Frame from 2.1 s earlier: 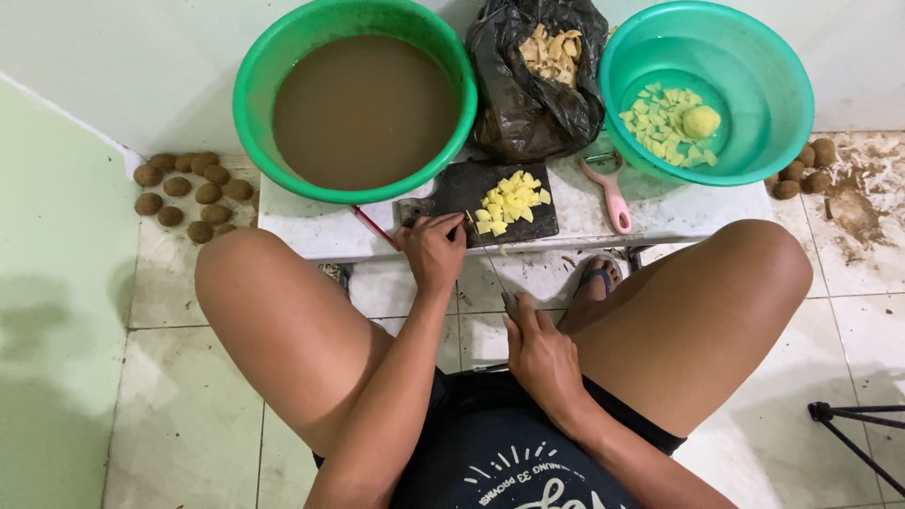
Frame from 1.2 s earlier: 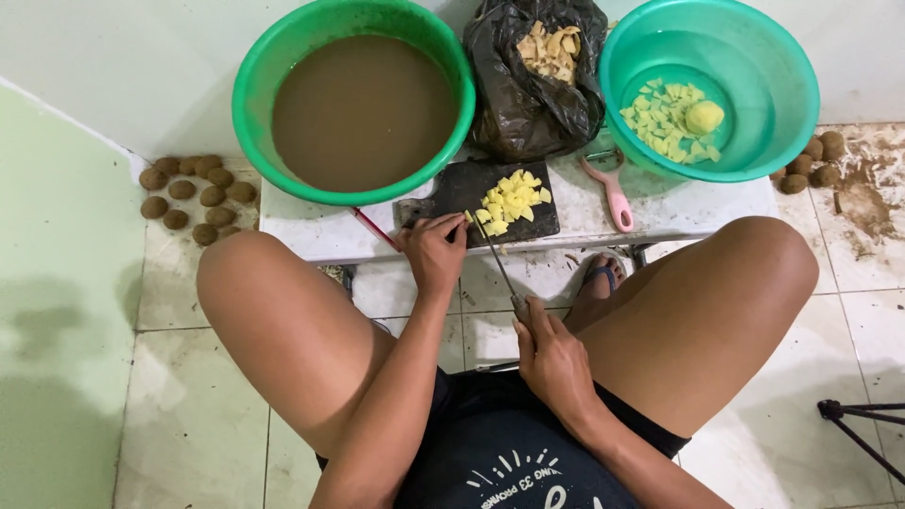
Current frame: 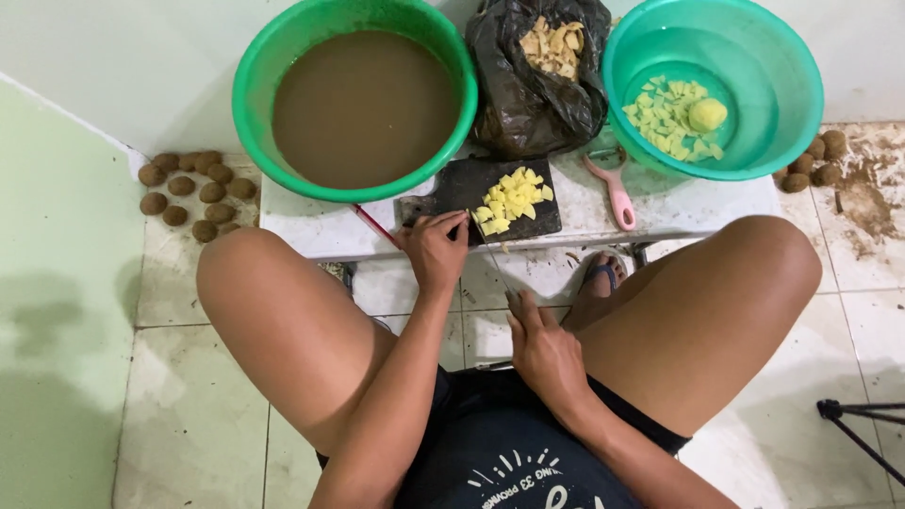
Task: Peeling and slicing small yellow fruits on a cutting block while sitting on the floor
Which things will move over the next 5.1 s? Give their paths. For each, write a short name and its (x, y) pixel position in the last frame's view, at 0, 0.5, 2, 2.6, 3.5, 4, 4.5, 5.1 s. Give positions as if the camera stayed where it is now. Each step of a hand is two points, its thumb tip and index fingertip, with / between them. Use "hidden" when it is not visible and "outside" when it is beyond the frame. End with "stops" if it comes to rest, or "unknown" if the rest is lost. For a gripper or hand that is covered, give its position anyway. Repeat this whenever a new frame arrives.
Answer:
kitchen knife: (501, 273) (504, 276) (503, 276) (494, 269) (498, 274) (496, 270) (514, 272) (561, 255)
left hand: (463, 219)/(466, 215) (461, 220)/(463, 216) (461, 218)/(464, 215) (459, 219)/(461, 215) (459, 222)/(462, 216) (458, 220)/(462, 217) (456, 219)/(460, 211) (521, 228)/(511, 210)
right hand: (512, 319)/(524, 292) (517, 324)/(526, 294) (516, 325)/(523, 295) (507, 314)/(515, 285) (511, 321)/(519, 292) (508, 313)/(517, 286) (527, 316)/(536, 285) (580, 301)/(580, 267)

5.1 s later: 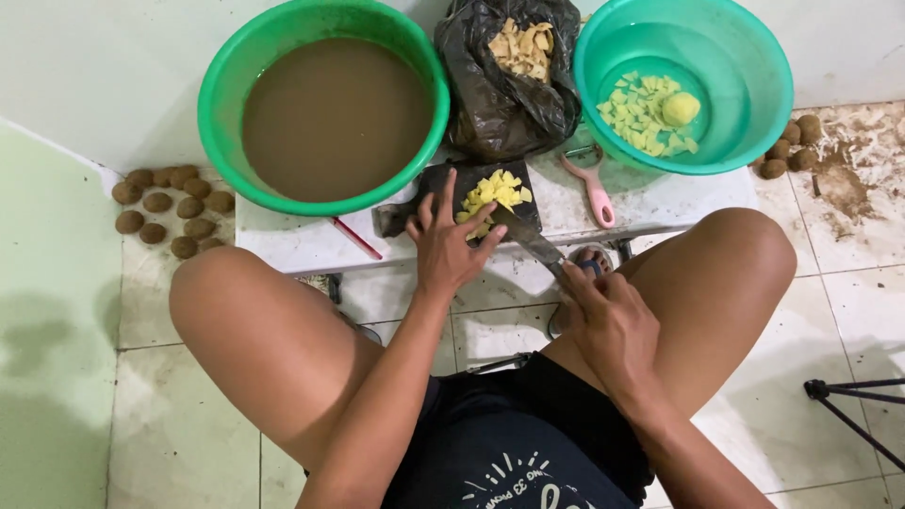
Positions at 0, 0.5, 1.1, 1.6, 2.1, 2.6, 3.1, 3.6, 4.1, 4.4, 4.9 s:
kitchen knife: (546, 254) (564, 255) (505, 283) (506, 270) (525, 266) (563, 264) (700, 183) (642, 178) (647, 171) (668, 162) (652, 180)
black cutting board: (478, 201) (478, 201) (478, 201) (481, 205) (478, 215) (489, 234) (590, 129) (602, 122) stops
pile of diced yellow potato: (493, 197) (504, 203) (496, 199) (500, 201) (495, 212) (502, 228) (617, 124) (624, 117) (639, 114) (660, 119) (687, 123)
left hand: (506, 229)/(496, 210) (457, 211)/(463, 205) (418, 210)/(421, 205) (418, 232)/(409, 198) (417, 243)/(403, 218) (440, 286)/(419, 274) (542, 181)/(500, 175) (561, 131)/(530, 136) (553, 120)/(537, 126) (554, 124)/(535, 127) (542, 117)/(532, 124)
right hand: (567, 300)/(566, 267) (582, 308)/(590, 273) (520, 320)/(521, 287) (525, 312)/(531, 282) (547, 315)/(553, 286) (604, 321)/(593, 293) (723, 240)/(725, 215) (664, 229)/(677, 191) (661, 221)/(679, 189) (673, 208)/(691, 184) (669, 229)/(686, 197)

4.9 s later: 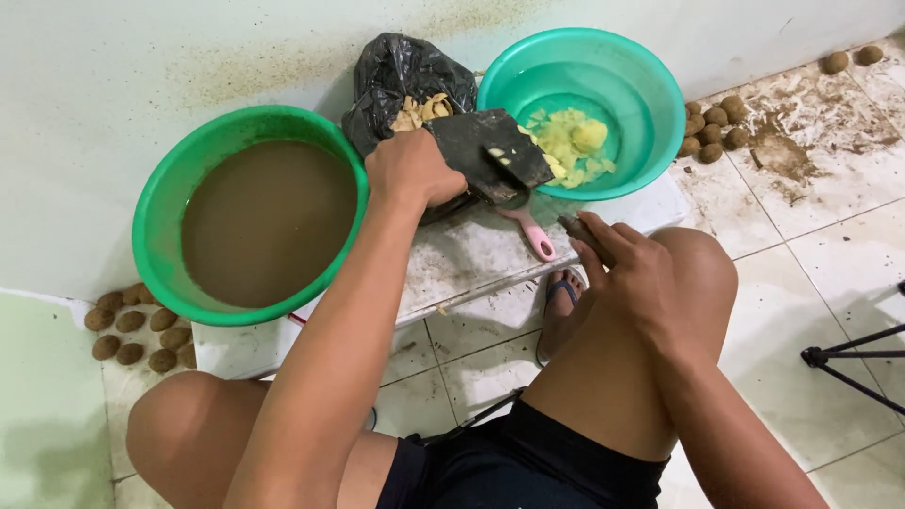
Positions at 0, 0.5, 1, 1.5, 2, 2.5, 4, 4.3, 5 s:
kitchen knife: (544, 205) (571, 185) (551, 197) (581, 204) (570, 207) (465, 274) (443, 247) stops
black cutting board: (488, 156) (485, 156) (478, 156) (471, 153) (465, 257) (435, 273) (415, 261) stops
left hand: (435, 170)/(427, 178) (429, 176)/(415, 176) (422, 179)/(407, 172) (417, 188)/(397, 177) (403, 315)/(386, 297) (391, 320)/(374, 293) (384, 321)/(375, 283) (386, 316)/(382, 283) (409, 309)/(406, 276)
right hand: (572, 247)/(580, 212) (585, 226)/(599, 197) (581, 232)/(589, 204) (607, 247)/(614, 220) (589, 257)/(602, 221) (517, 280)/(505, 254) (572, 96)/(569, 84) (614, 124)/(599, 111) (601, 158)/(591, 126)

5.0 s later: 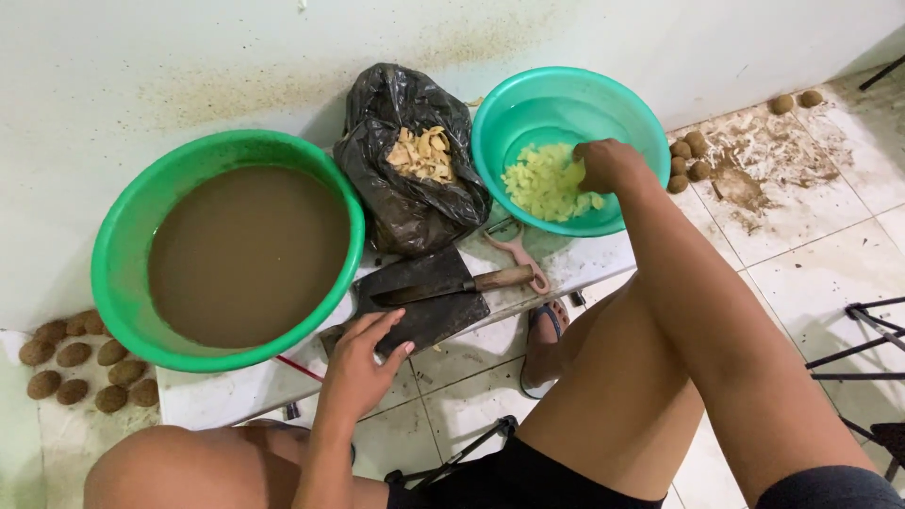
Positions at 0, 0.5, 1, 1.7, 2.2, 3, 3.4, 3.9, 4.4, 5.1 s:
peeled yellow potato: (577, 171) (578, 162) (571, 145) (579, 148) (583, 141) (586, 139) (569, 144) (590, 143) (590, 145) (568, 154)
right hand: (587, 192)/(577, 161) (577, 182)/(579, 146) (563, 151)/(576, 127) (573, 155)/(580, 136) (574, 153)/(583, 132) (574, 152)/(584, 126) (570, 143)/(580, 126) (580, 156)/(589, 130) (580, 159)/(589, 132) (568, 157)/(576, 138)

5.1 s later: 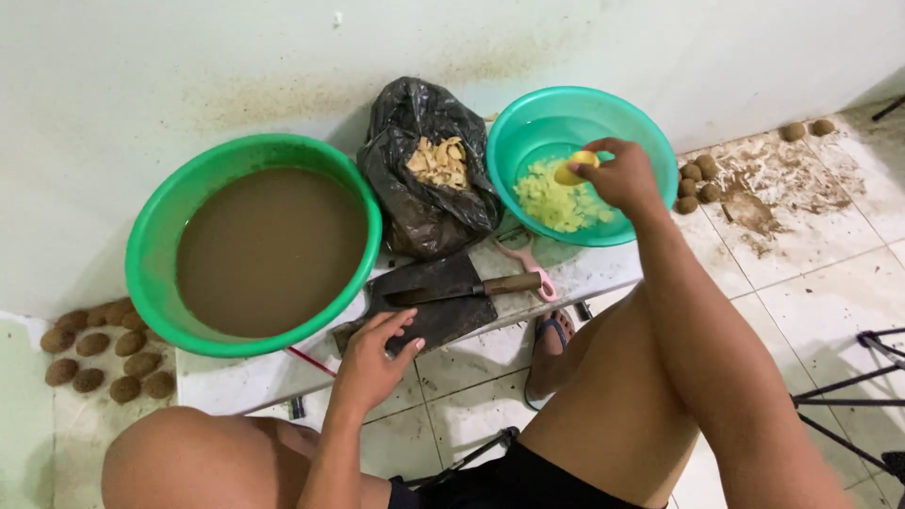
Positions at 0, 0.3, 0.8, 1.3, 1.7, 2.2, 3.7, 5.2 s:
kitchen knife: (464, 291) (464, 291) (464, 291) (464, 291) (464, 291) (466, 271) (451, 322) (445, 323)
peeled yellow potato: (577, 167) (573, 165) (564, 157) (453, 243) (409, 302) (411, 301) (413, 290) (417, 288)
left hand: (419, 341)/(413, 312) (415, 345)/(412, 313) (417, 335)/(413, 307) (414, 310)/(420, 297) (417, 314)/(403, 286) (413, 315)/(394, 289) (408, 299)/(398, 276) (410, 301)/(399, 278)
right hand: (577, 170)/(584, 152) (571, 169)/(583, 152) (560, 168)/(567, 141) (458, 263)/(454, 223) (449, 313)/(442, 276) (512, 287)/(507, 266) (465, 365)/(477, 354) (456, 364)/(473, 342)

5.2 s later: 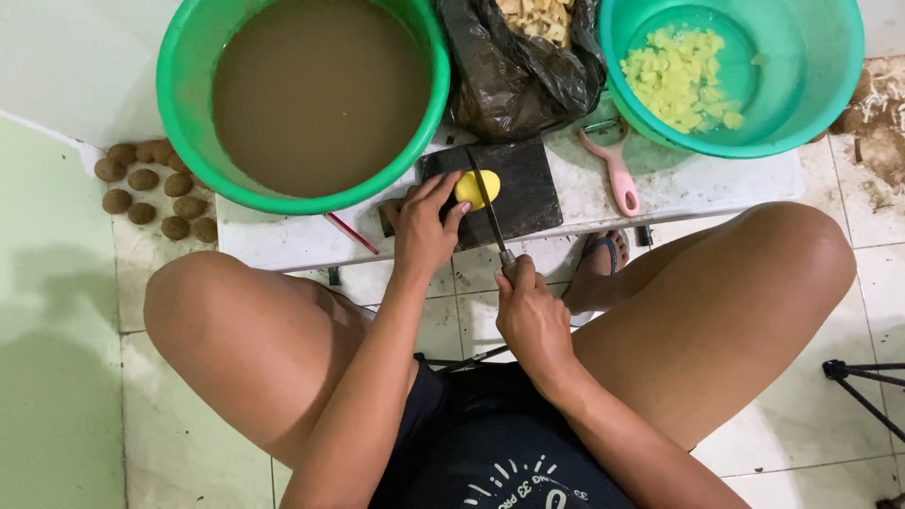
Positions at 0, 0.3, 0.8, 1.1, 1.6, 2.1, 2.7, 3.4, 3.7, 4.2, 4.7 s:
kitchen knife: (498, 233) (495, 231) (491, 216) (488, 211) (501, 224) (498, 224) (496, 222) (492, 216) (491, 219) (500, 229) (503, 221)
peeled yellow potato: (477, 188) (475, 187) (477, 184) (477, 189) (485, 195) (484, 197) (482, 192) (483, 195) (479, 195) (459, 195) (471, 197)
left hand: (466, 201)/(460, 173) (468, 195)/(460, 170) (465, 191)/(460, 164) (478, 212)/(458, 168) (462, 212)/(451, 162) (480, 224)/(459, 169) (486, 205)/(467, 177) (485, 210)/(467, 178) (481, 210)/(462, 178) (465, 211)/(457, 175) (482, 218)/(472, 167)
right hand: (501, 278)/(524, 260) (495, 269)/(521, 253) (491, 256)/(517, 245) (492, 260)/(516, 245) (502, 267)/(526, 250) (504, 266)/(524, 251) (498, 262)/(519, 244) (492, 252)/(516, 252) (492, 251)/(516, 252) (509, 263)/(523, 253) (530, 253)/(506, 260)

